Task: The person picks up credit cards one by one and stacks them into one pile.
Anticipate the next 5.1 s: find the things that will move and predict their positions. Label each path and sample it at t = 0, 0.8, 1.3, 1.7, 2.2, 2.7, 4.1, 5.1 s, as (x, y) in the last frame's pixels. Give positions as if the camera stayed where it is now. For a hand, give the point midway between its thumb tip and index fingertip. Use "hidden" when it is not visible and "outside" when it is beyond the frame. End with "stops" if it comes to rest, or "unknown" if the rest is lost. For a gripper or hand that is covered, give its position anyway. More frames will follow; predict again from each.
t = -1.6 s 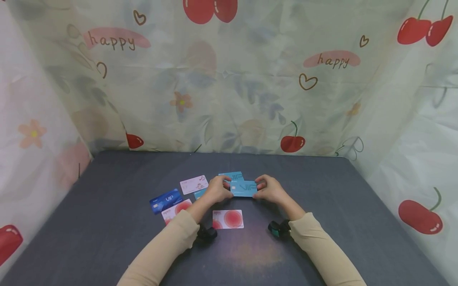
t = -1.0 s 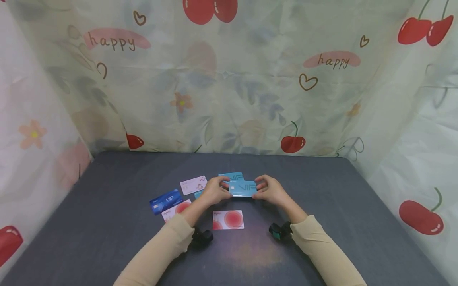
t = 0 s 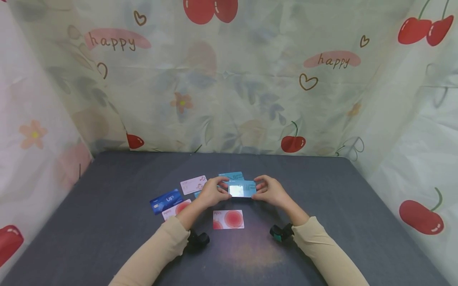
teal VIP card: (242, 189) (241, 190) (240, 190) (239, 191) (237, 192) (234, 194) (230, 200) (228, 207)
left hand: (230, 186) (229, 188) (228, 189) (226, 189) (224, 191) (223, 192) (217, 198) (216, 204)
right hand: (253, 187) (251, 188) (251, 188) (250, 189) (247, 190) (245, 192) (241, 197) (240, 204)

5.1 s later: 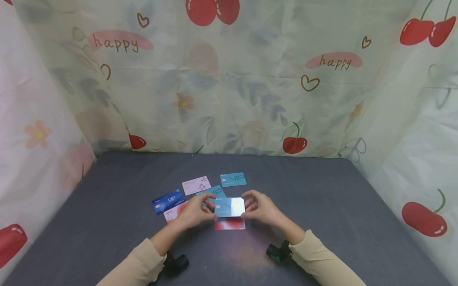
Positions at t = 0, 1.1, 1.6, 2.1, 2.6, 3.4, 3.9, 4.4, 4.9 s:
teal VIP card: (230, 207) (229, 213) (229, 216) (229, 217) stops
left hand: (217, 204) (217, 211) (217, 213) stops
right hand: (241, 204) (241, 210) (241, 212) (242, 214) stops

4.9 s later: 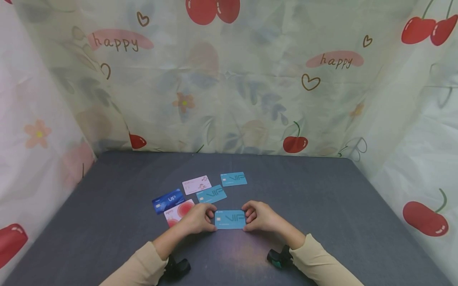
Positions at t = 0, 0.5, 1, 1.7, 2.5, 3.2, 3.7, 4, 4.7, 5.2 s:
left hand: (218, 216) (218, 216) (218, 214) (216, 203) (217, 189) (222, 180) stops

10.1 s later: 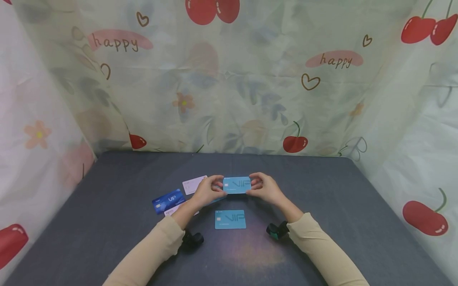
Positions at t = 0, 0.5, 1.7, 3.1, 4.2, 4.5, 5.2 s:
teal VIP card: (237, 185) (235, 187) (231, 192) (229, 200) (229, 207) (230, 208) (230, 211)
left hand: (225, 184) (223, 186) (219, 191) (217, 198) (217, 205) (217, 206) (218, 210)
right hand: (247, 183) (246, 185) (242, 190) (240, 197) (241, 203) (242, 204) (242, 207)

